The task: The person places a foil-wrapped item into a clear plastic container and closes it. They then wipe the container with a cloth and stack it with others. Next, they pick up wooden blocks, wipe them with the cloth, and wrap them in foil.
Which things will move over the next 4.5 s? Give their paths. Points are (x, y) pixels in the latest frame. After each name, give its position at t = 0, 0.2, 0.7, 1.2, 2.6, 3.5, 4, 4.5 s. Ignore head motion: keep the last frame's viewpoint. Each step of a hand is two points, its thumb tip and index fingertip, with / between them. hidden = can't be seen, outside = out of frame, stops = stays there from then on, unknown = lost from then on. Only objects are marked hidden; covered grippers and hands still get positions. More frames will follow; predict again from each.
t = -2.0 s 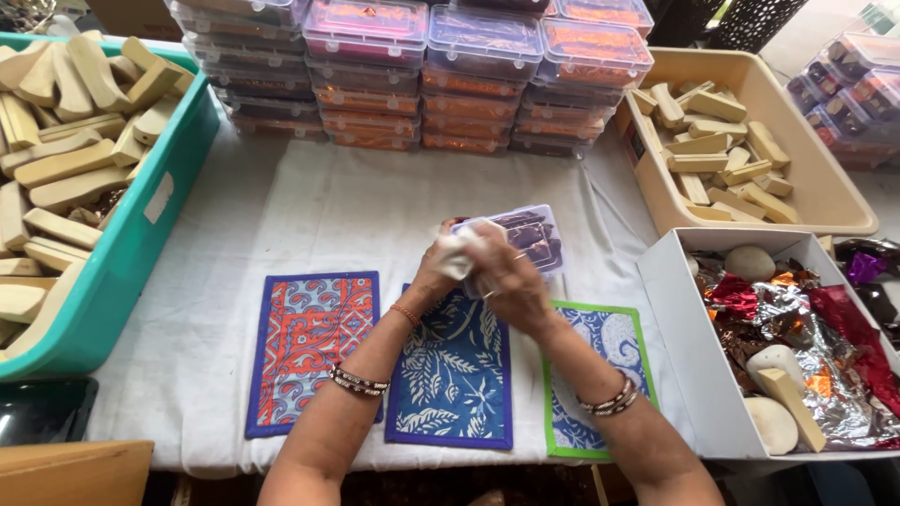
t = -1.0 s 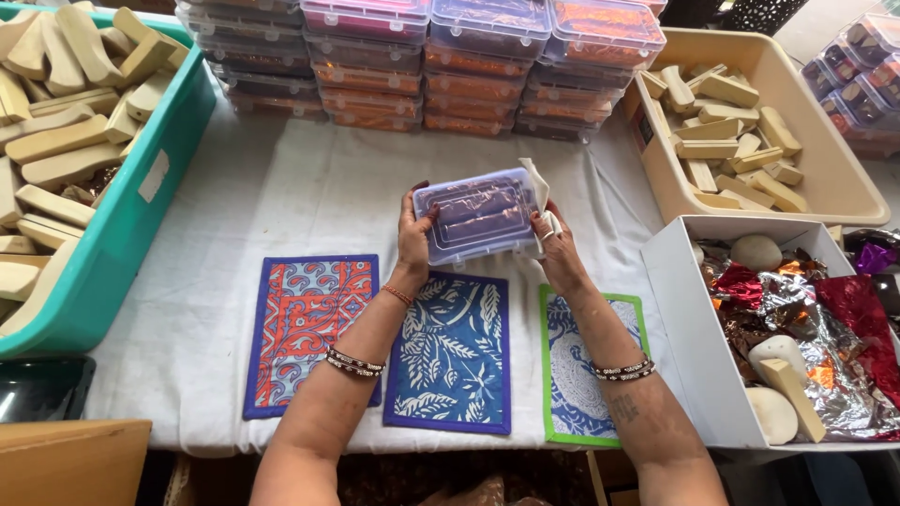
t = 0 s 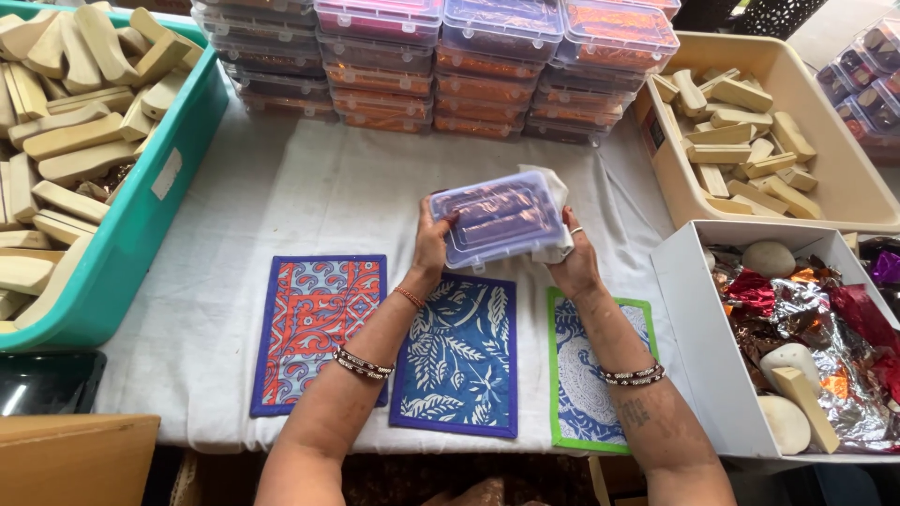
clear plastic container with foil-wrapped items: (496, 219) (521, 248) (480, 207) (527, 235) (519, 243) (496, 238) (514, 241) (491, 211)
white wiping cloth: (553, 211) (558, 189) (542, 225) (573, 192) (566, 189) (531, 196) (545, 181) (547, 202)
left hand: (453, 215)/(448, 195) (480, 226)/(479, 206) (437, 206)/(430, 192) (494, 246)/(493, 217) (486, 227)/(473, 195) (476, 219)/(468, 209) (475, 216)/(474, 210) (449, 203)/(442, 198)
right hand: (571, 212)/(546, 204) (589, 206)/(564, 197) (562, 215)/(535, 205) (609, 207)/(575, 195) (575, 208)/(570, 202) (530, 224)/(542, 189) (582, 204)/(553, 207) (558, 211)/(538, 206)

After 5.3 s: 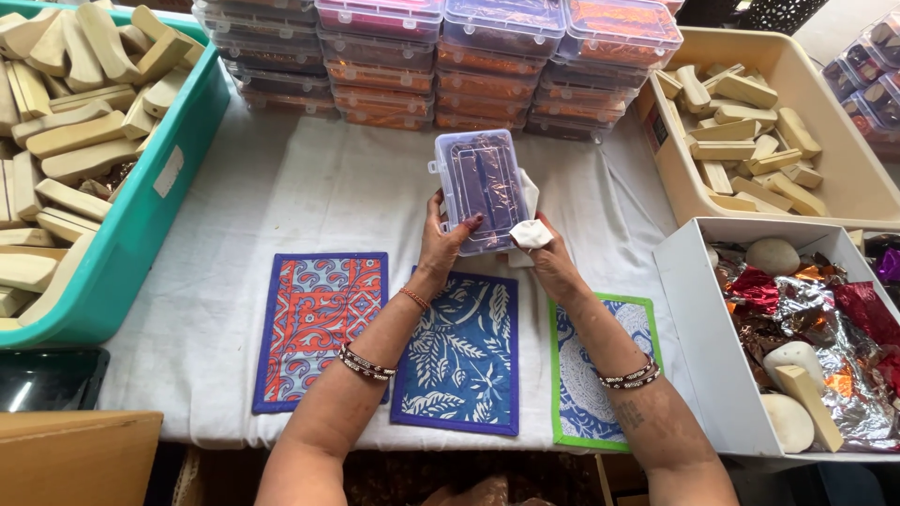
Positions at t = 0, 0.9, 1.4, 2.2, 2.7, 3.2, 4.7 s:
clear plastic container with foil-wrapped items: (481, 191) (532, 220) (517, 223) (518, 214) (497, 197) (530, 214) (534, 230)
white wiping cloth: (527, 225) (475, 225) (559, 194) (569, 165) (555, 206) (579, 171) (600, 183)
left hand: (479, 216)/(451, 187) (492, 238)/(486, 222) (494, 227)/(479, 215) (474, 212)/(474, 210) (451, 202)/(455, 198) (496, 230)/(478, 209) (500, 234)/(480, 199)
right hand: (517, 235)/(515, 214) (489, 248)/(496, 218) (564, 210)/(569, 181) (578, 205)/(562, 196) (570, 205)/(545, 198) (603, 199)/(577, 189) (593, 198)/(594, 196)

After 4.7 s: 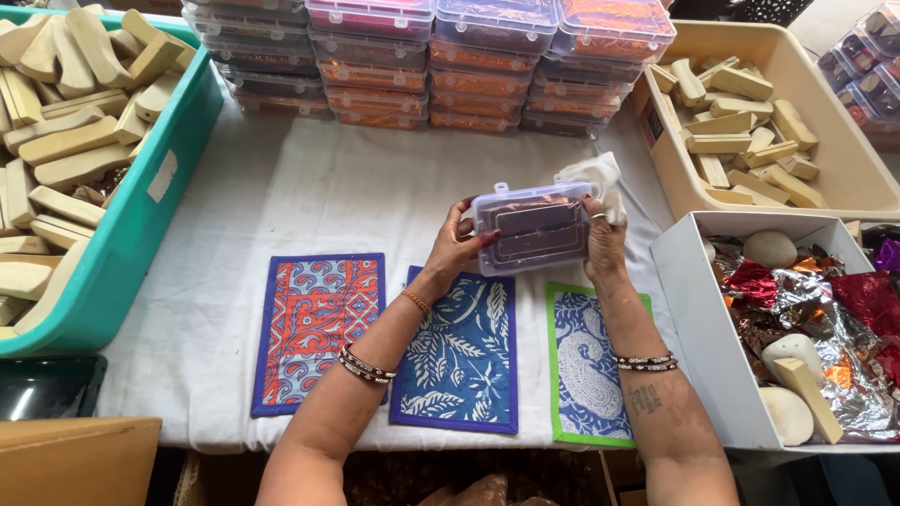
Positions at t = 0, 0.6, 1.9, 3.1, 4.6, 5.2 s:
clear plastic container with foil-wrapped items: (532, 229) (541, 229) (513, 214) (512, 196) (516, 230) (524, 231)
white wiping cloth: (596, 181) (486, 215) (566, 173) (587, 214) (559, 193) (499, 202)
left hand: (497, 233)/(477, 199) (495, 240)/(483, 211) (466, 212)/(467, 209) (445, 199)/(478, 208) (494, 229)/(471, 194) (493, 231)/(470, 197)
right hand: (590, 196)/(591, 194) (488, 254)/(486, 210) (588, 202)/(564, 194) (570, 206)/(559, 194) (567, 209)/(567, 188) (508, 236)/(512, 200)

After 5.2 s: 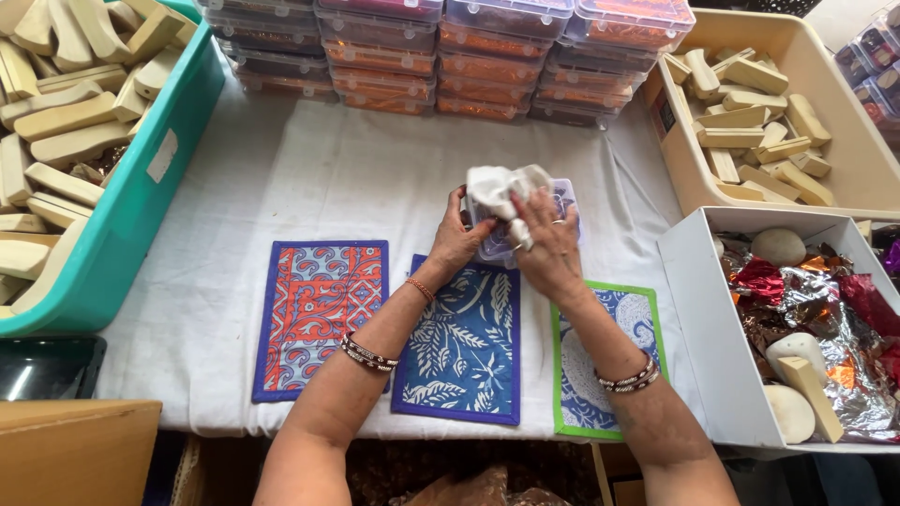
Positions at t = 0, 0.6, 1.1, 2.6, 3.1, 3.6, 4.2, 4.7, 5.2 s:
clear plastic container with foil-wrapped items: (527, 222) (500, 183) (494, 181) (559, 173) (553, 184) (557, 182) (589, 157) (700, 18) outside
white wiping cloth: (503, 193) (573, 176) (542, 224) (534, 241) (536, 245) (536, 237) (533, 222) (534, 216) (538, 210)
left hand: (496, 222)/(473, 186) (458, 196)/(443, 179) (454, 194)/(434, 175) (516, 260)/(503, 200) (526, 289)/(534, 232) (527, 267)/(532, 235) (520, 263)/(532, 242) (524, 260)/(534, 234) (526, 255)/(537, 229)
right hand: (511, 228)/(516, 191) (573, 199)/(587, 174) (520, 243)/(542, 193) (615, 191)/(608, 189) (602, 195)/(602, 190) (601, 196)/(606, 192) (640, 184)/(644, 178) (765, 44)/(762, 49) outside

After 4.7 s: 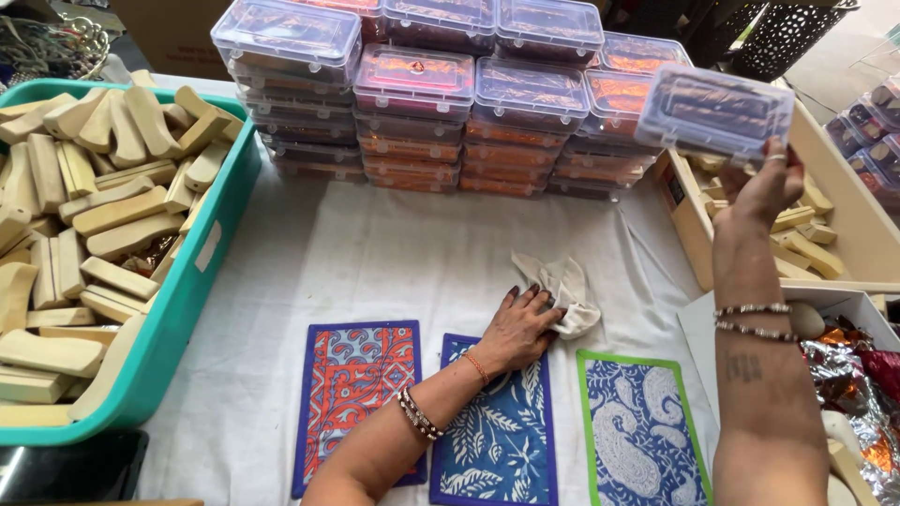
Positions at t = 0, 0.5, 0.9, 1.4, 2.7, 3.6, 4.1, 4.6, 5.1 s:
clear plastic container with foil-wrapped items: (714, 115) (711, 66) (657, 48) (652, 39) (648, 72) stops
white wiping cloth: (562, 292) (565, 285) (564, 283) (564, 283) (548, 296) (525, 305) (535, 298) stops
pale wooden block: (49, 351) (49, 351) (49, 351) (49, 351) (49, 351) (49, 351) (49, 351) (49, 351) (20, 327)
left hand: (553, 336)/(563, 310) (555, 331)/(565, 304) (554, 329)/(563, 302) (557, 329)/(565, 301) (545, 344)/(544, 327) (524, 341)/(512, 315) (128, 263)/(54, 261) (97, 297)/(68, 286) (151, 285)/(58, 300)
right hand: (778, 139)/(774, 142) (778, 72)/(770, 81) (714, 54)/(707, 57) (710, 46)/(704, 57) (545, 298)/(533, 284) (534, 294)/(537, 279) stops

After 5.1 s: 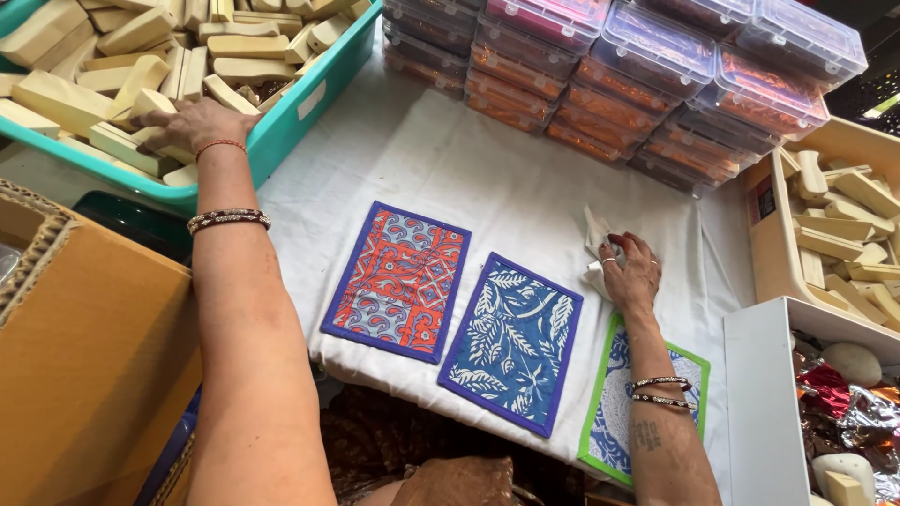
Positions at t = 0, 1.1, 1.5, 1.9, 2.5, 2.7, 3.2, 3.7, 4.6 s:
pale wooden block: (162, 115) (169, 101) (173, 96) (173, 98) (168, 100) (170, 99) (180, 62) (195, 9) (483, 173)
pale wooden block: (181, 176) (181, 176) (181, 176) (181, 176) (181, 176) (181, 176) hidden hidden (539, 240)
left hand: (267, 118)/(194, 104) (268, 112)/(208, 112) (268, 109)/(218, 117) (266, 114)/(215, 114) (249, 125)/(218, 111) (250, 122)/(227, 116) (239, 99)/(214, 99) (266, 70)/(243, 64) (526, 246)/(542, 208)

